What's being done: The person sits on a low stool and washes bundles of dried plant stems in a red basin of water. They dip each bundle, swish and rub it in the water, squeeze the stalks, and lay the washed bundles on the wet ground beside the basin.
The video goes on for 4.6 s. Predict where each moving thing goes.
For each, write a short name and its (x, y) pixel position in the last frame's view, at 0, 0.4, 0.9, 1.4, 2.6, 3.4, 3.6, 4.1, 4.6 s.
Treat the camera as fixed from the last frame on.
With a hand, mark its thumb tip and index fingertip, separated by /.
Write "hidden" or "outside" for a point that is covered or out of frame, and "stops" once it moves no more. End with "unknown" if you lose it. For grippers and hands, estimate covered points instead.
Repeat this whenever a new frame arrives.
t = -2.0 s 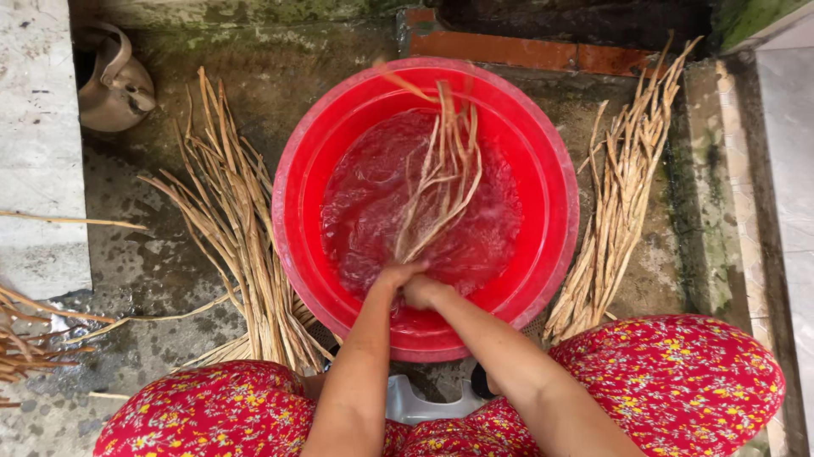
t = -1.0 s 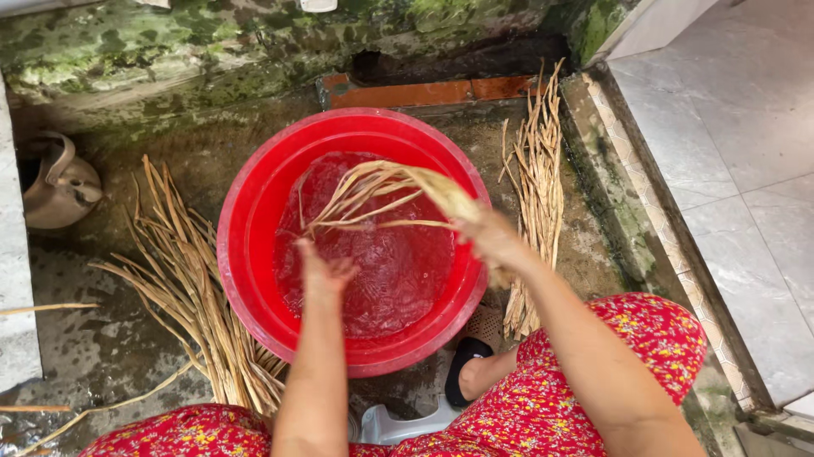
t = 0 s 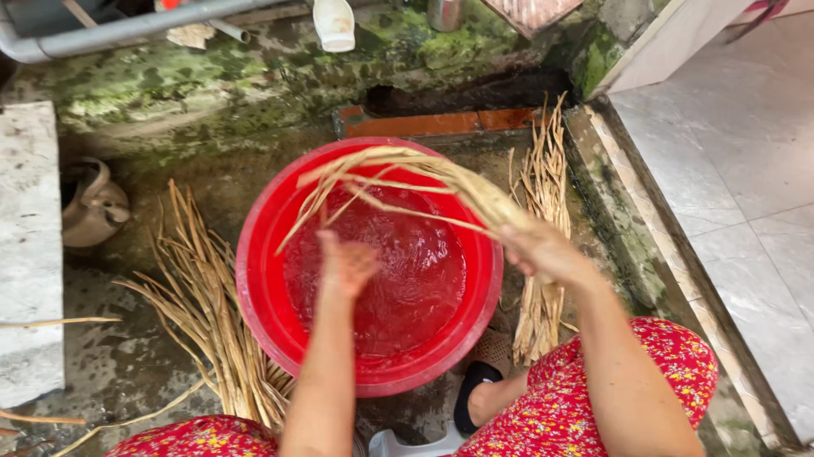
bundle of dried plant stems: (432, 171) (381, 254) (393, 269) (391, 254) (385, 258) (404, 220) (396, 262) (372, 296) (389, 223)
left hand: (318, 231)/(352, 246) (375, 228)/(383, 238) (254, 254)/(275, 246) (399, 248)/(403, 249) (335, 291)/(350, 303) (357, 310)/(359, 313) (398, 312)/(382, 328) (365, 271)/(365, 268) (354, 243)/(369, 258)
right hand: (495, 234)/(493, 232) (413, 308)/(423, 293) (488, 290)/(479, 281) (420, 314)/(426, 300) (408, 338)/(406, 328) (414, 286)/(418, 285) (378, 349)/(379, 344) (441, 346)/(443, 333) (444, 285)/(441, 281)

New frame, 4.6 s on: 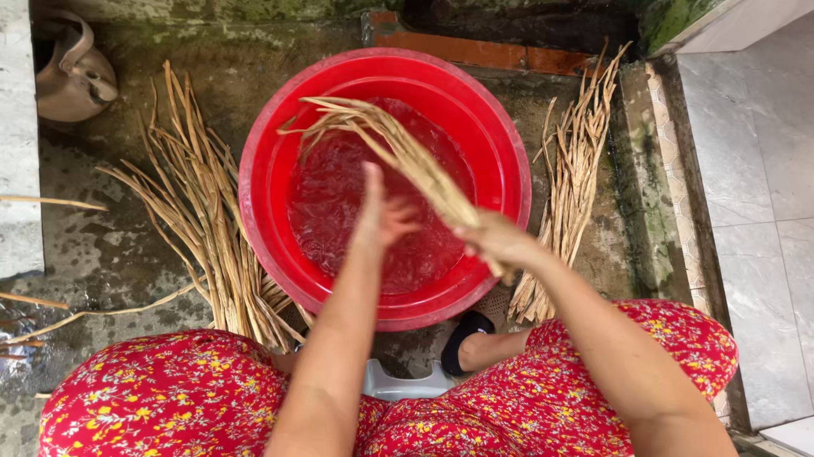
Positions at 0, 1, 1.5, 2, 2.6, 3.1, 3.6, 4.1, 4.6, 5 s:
bundle of dried plant stems: (410, 155) (395, 154) (383, 205) (364, 228) (711, 164) (571, 207) hidden hidden hidden hidden
bundle of dried plant stems: hidden hidden hidden hidden hidden hidden hidden hidden (196, 223) (166, 221)
left hand: (368, 170)/(377, 189) (311, 214)/(322, 226) (388, 233)/(373, 248) (347, 196)/(352, 192) (486, 93)/(494, 70) (288, 124)/(295, 123) (151, 155)/(156, 147) (234, 281)/(205, 300) (236, 279)/(220, 296) (199, 263)/(197, 271)
right hand: (455, 232)/(452, 226) (410, 233)/(415, 232) (440, 242)/(444, 242) (448, 278)/(458, 282) (675, 232)/(668, 242) (536, 278)/(551, 276) (567, 246)/(578, 239) (550, 124)/(544, 100) (496, 194)/(491, 167) (498, 194)/(492, 168)

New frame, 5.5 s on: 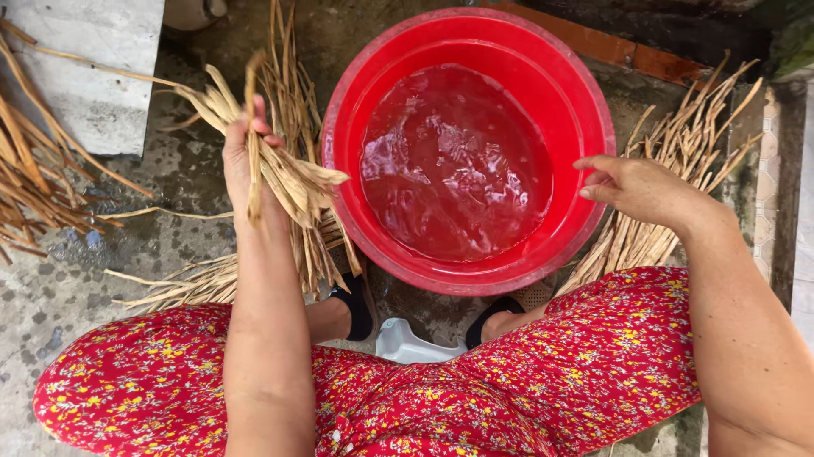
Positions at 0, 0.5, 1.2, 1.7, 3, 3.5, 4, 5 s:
bundle of dried plant stems: (248, 127) (406, 103) (411, 154) (444, 153) (458, 183) (453, 174) (469, 156) (444, 121)
left hand: (238, 117)/(245, 105) (446, 167)/(434, 150) (438, 278)/(442, 269) (419, 236)/(411, 235) (470, 150)/(476, 159) (281, 82)/(310, 98) (503, 159)/(507, 169) (458, 133)/(467, 134)
right hand: (583, 193)/(580, 165) (579, 215)/(577, 187) (414, 234)/(422, 223) (446, 215)/(448, 207) (467, 237)/(475, 228) (611, 252)/(589, 249) (484, 219)/(482, 217) (470, 213)/(466, 213)

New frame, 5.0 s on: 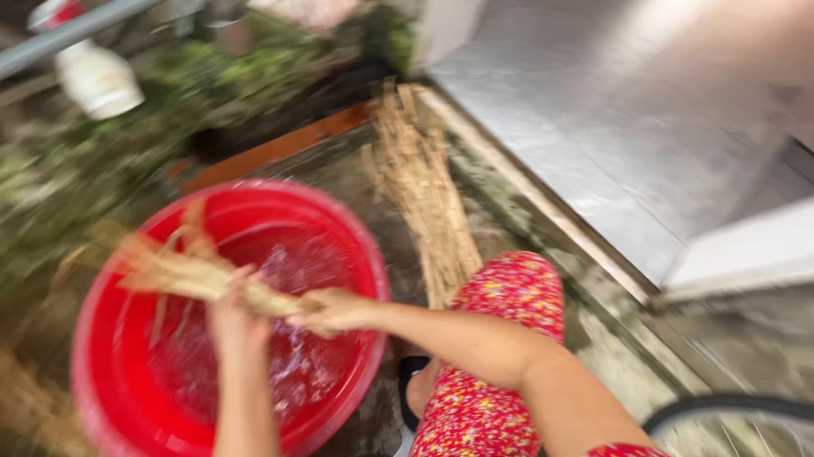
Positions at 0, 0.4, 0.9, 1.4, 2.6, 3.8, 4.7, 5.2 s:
bundle of dried plant stems: (219, 282) (228, 267) (213, 279) (218, 288) (247, 349) (253, 275) (247, 304) (249, 259)
left hand: (240, 278)/(248, 271) (247, 266)/(227, 247) (237, 272)/(208, 256) (226, 280)/(231, 272) (152, 331)/(159, 327) (125, 340)/(127, 321) (242, 289)/(258, 287) (268, 343)/(270, 342)
right hand: (292, 317)/(299, 316) (289, 277)/(285, 298) (286, 320)/(302, 288) (275, 326)/(283, 313) (341, 358)/(358, 355) (380, 273)/(390, 275) (335, 329)/(334, 328) (326, 287)/(326, 283)

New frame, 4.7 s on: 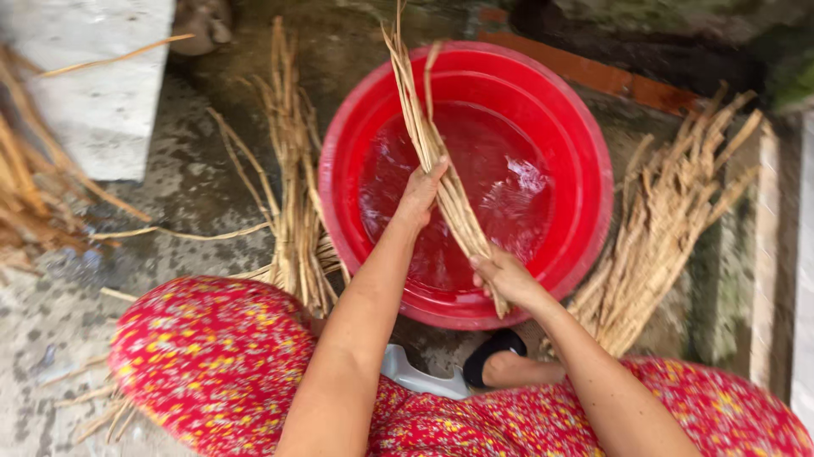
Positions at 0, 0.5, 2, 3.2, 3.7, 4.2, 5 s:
bundle of dried plant stems: (439, 171) (460, 138) (585, 235) (663, 235) hidden hidden hidden
bundle of dried plant stems: hidden hidden hidden hidden hidden (294, 174) (273, 167)
left hand: (448, 158)/(453, 167) (412, 210)/(411, 210) (395, 155)/(405, 162) (335, 141)/(337, 135) (267, 196)/(250, 198) (313, 233)/(280, 251) (287, 214)/(281, 214)
right hand: (477, 255)/(474, 252) (489, 216)/(490, 212) (755, 310)/(732, 300) (613, 326)/(626, 326) (651, 184)/(650, 156) (595, 237)/(591, 208) (592, 240)/(592, 211)

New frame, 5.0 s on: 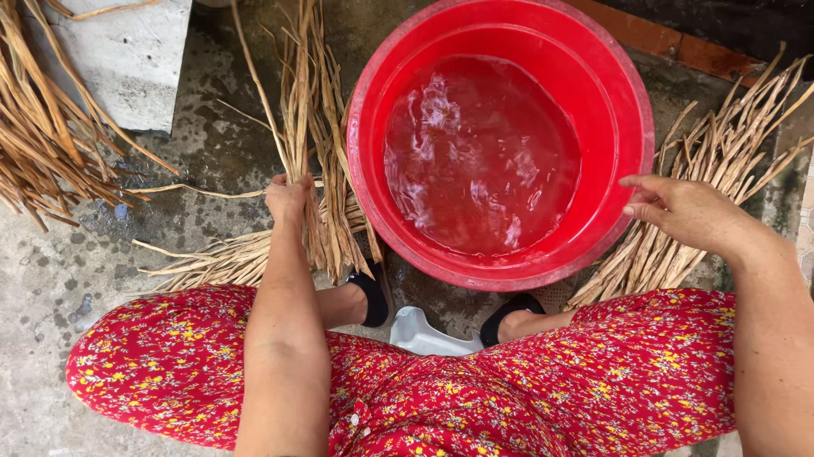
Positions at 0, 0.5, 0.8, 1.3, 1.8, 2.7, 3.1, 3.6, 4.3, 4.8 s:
bundle of dried plant stems: (295, 127) (292, 110) (250, 98) (367, 25) (471, 120) (486, 124) (468, 139) (468, 143) (484, 136) (494, 148)
left hand: (308, 176)/(302, 176) (298, 151)/(295, 144) (261, 108)/(264, 105) (401, 38)/(376, 3) (435, 166)/(413, 160) (449, 237)/(451, 239) (462, 212)/(441, 217) (480, 138)/(480, 139) (511, 138)/(506, 150) (413, 53)/(426, 70)
right hand: (628, 212)/(630, 181) (624, 211)/(624, 181) (623, 212)/(624, 182) (618, 211)/(615, 179) (532, 184)/(544, 172) (495, 193)/(494, 192) (446, 224)/(440, 223) (540, 220)/(542, 215) (521, 210)/(509, 187) (591, 207)/(585, 210)

